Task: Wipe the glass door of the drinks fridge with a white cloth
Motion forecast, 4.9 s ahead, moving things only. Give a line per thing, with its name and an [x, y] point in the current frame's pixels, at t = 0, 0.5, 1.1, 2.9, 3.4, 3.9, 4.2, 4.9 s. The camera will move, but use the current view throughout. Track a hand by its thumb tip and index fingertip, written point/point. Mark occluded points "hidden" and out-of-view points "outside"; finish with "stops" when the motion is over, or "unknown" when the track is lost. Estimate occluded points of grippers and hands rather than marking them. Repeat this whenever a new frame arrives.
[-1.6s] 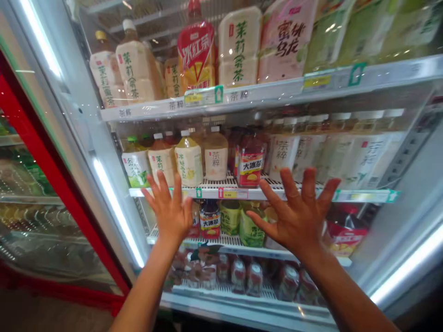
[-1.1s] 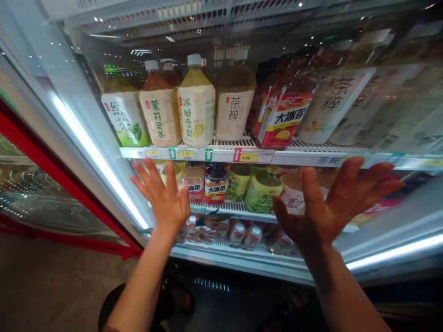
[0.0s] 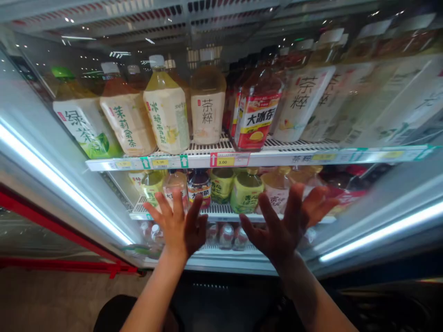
left hand: [200, 201]/[196, 182] [287, 136]/[368, 13] unknown
right hand: [239, 213]/[259, 198] [353, 173]/outside unknown

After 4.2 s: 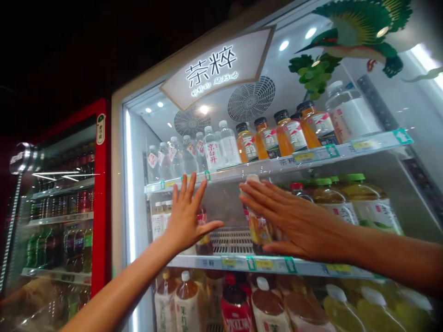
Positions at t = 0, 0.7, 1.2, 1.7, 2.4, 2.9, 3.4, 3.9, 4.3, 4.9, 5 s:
left hand: [220, 220]/[207, 176] [156, 185]/[150, 164] [140, 189]/[132, 170] [183, 171]/[173, 147] [286, 142]/[278, 111] [261, 150]/[257, 122] [167, 188]/[161, 166] [144, 212]/[137, 191] [145, 210]/[134, 188] [195, 214]/[188, 188] [205, 215]/[199, 188]
right hand: [256, 240]/[240, 192] [177, 192]/[165, 168] [146, 166]/[150, 139] [243, 199]/[219, 162] [374, 167]/[324, 117] [311, 144]/[287, 106] [206, 204]/[187, 169] [155, 203]/[150, 169] [155, 227]/[145, 193] [220, 208]/[219, 158] [246, 264]/[222, 203]

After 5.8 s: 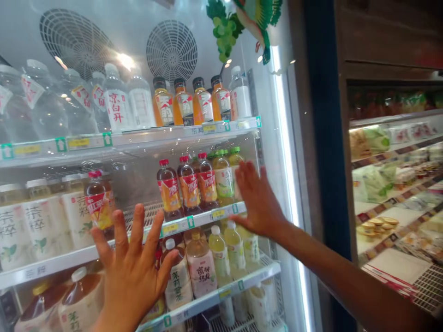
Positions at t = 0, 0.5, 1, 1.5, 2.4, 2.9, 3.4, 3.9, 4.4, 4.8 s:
small white cloth: hidden hidden [148, 253] hidden hidden hidden hidden [187, 117] hidden hidden
left hand: [176, 246]/[161, 212] [178, 234]/[169, 205] [104, 271]/[78, 242] [6, 311]/outside [139, 274]/[128, 249] [218, 235]/[218, 203] [184, 181]/[196, 148] [138, 193]/[138, 154] [10, 216]/outside outside
right hand: [223, 222]/[234, 173] [240, 202]/[260, 157] [131, 276]/[140, 216] outside/[16, 251] [189, 264]/[204, 225] [254, 197]/[273, 151] [235, 190]/[206, 142] [182, 169]/[160, 113] [64, 220]/[8, 166] outside

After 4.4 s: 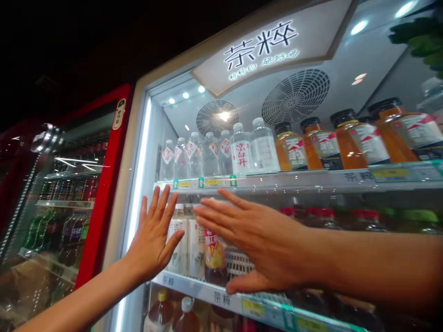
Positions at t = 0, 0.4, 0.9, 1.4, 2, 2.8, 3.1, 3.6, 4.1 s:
small white cloth: hidden hidden hidden [274, 144] [387, 135] outside [343, 182] [239, 195] hidden
left hand: [181, 230]/[177, 196] [152, 233]/[145, 200] [176, 207]/[163, 173] [236, 166]/[231, 125] [340, 168]/[361, 106] [342, 188]/[368, 123] [290, 200]/[300, 146] [201, 212]/[198, 173] [163, 243]/[156, 204]
right hand: [222, 255]/[196, 198] [155, 227]/[150, 185] [178, 203]/[172, 161] [251, 173]/[245, 124] [369, 174]/[335, 110] [431, 206]/[388, 116] [330, 214]/[305, 139] [230, 233]/[214, 177] [168, 266]/[170, 206]

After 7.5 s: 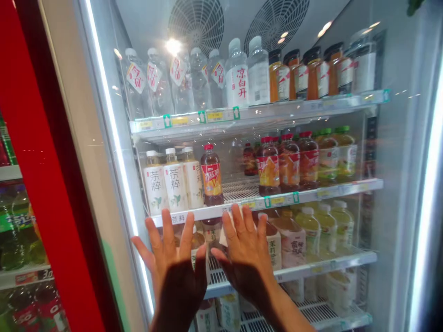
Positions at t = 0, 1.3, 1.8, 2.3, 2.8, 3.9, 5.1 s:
small white cloth: hidden hidden hidden [327, 173] hidden [358, 176] [316, 64]
left hand: [196, 241]/[192, 214] [363, 213]/[406, 184] [350, 212]/[388, 183] [266, 229]/[270, 206] [198, 244]/[184, 221] [315, 196]/[353, 166] [235, 132]/[242, 90]
right hand: [211, 235]/[225, 203] [420, 202]/outside [406, 204]/[437, 162] [320, 219]/[322, 169] [209, 253]/[182, 201] [353, 199]/[339, 153] [289, 111]/[270, 47]

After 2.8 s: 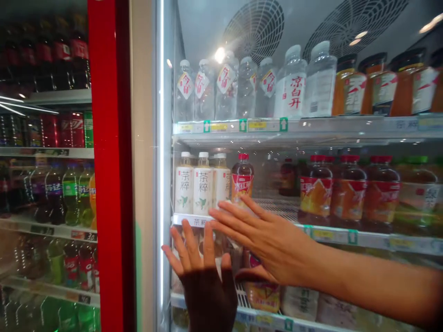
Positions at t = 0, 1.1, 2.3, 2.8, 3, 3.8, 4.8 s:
small white cloth: hidden outside [423, 72] [269, 123] hidden hidden hidden
left hand: [218, 253]/[210, 225] [388, 242]/outside [283, 146]/[302, 101] [231, 137]/[247, 87] [236, 138]/[256, 90] outside outside
right hand: [230, 266]/[213, 206] outside [365, 129]/[350, 54] [260, 138]/[250, 78] [299, 120]/[318, 43] outside outside

